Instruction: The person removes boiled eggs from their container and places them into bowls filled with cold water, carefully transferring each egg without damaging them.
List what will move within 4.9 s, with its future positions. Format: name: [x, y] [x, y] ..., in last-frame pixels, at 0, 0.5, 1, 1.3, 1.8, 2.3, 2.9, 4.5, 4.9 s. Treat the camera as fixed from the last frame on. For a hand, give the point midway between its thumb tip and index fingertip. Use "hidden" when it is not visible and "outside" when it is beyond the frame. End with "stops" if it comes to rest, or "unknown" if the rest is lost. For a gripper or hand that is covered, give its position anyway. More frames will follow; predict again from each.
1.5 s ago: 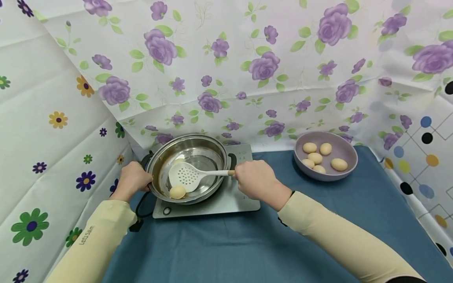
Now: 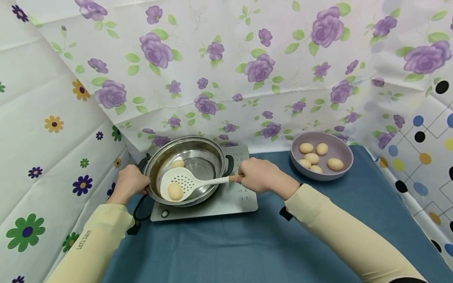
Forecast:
white slotted spoon: [196, 183] [200, 175] [208, 165] [218, 157] [233, 146] [245, 143] [264, 142] [319, 145] [333, 147]
light brown egg: [176, 191] [180, 181] [187, 170] [197, 160] [213, 147] [225, 144] [245, 139] [301, 137] [314, 139]
right hand: [235, 182] [238, 178] [245, 171] [256, 165] [271, 158] [284, 157] [301, 160] [352, 174] [364, 176]

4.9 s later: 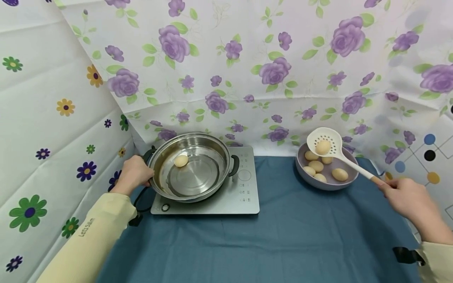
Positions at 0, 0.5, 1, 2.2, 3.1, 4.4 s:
white slotted spoon: [342, 156] [350, 161] [352, 163] [347, 162] [348, 159] [295, 143]
light brown egg: [323, 147] [328, 151] [327, 154] [319, 159] [326, 169] [326, 169]
right hand: [371, 188] [379, 191] [381, 193] [379, 191] [382, 190] [330, 171]

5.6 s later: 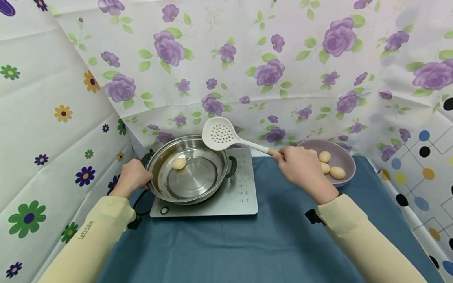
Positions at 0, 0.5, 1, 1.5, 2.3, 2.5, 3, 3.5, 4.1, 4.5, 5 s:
white slotted spoon: [237, 140] [223, 143] [212, 147] [209, 152] [200, 164] [199, 166] [194, 174] [194, 180] [197, 183] [197, 183] [196, 178]
light brown egg: [179, 164] [179, 164] [179, 164] [179, 164] [171, 177] [169, 179] [168, 188] [169, 192] [176, 192] [176, 190] [175, 185]
right hand: [273, 161] [258, 162] [245, 162] [237, 164] [229, 173] [228, 175] [226, 180] [228, 186] [230, 186] [230, 186] [232, 183]

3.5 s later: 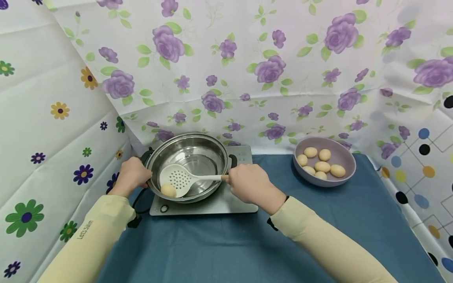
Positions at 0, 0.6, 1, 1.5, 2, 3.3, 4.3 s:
white slotted spoon: [194, 178] [197, 182] [197, 181] [196, 176] [203, 166] [249, 146] [294, 142]
light brown egg: [168, 190] [176, 191] [176, 188] [175, 183] [183, 169] [231, 144] [277, 135]
right hand: [228, 184] [231, 184] [230, 185] [233, 181] [240, 177] [282, 168] [323, 168]

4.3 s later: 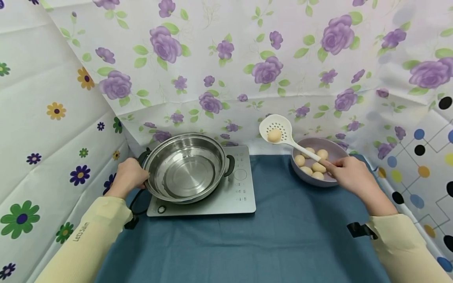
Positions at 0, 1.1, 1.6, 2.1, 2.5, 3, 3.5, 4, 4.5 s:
white slotted spoon: [292, 142] hidden [332, 156] [336, 159] [338, 159] [340, 157] [342, 155] stops
light brown egg: [275, 135] hidden [314, 148] [319, 152] [319, 153] [319, 151] [318, 149] [311, 161] [311, 161]

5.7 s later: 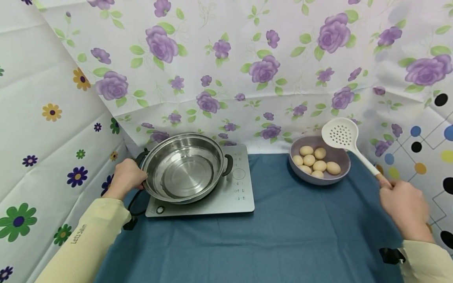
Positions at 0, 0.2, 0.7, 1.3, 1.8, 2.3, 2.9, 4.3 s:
white slotted spoon: [354, 149] [362, 149] [371, 157] [365, 169] [363, 173] stops
right hand: [378, 184] [381, 185] [385, 194] [380, 200] [378, 203] [378, 205] [381, 208] [357, 188]

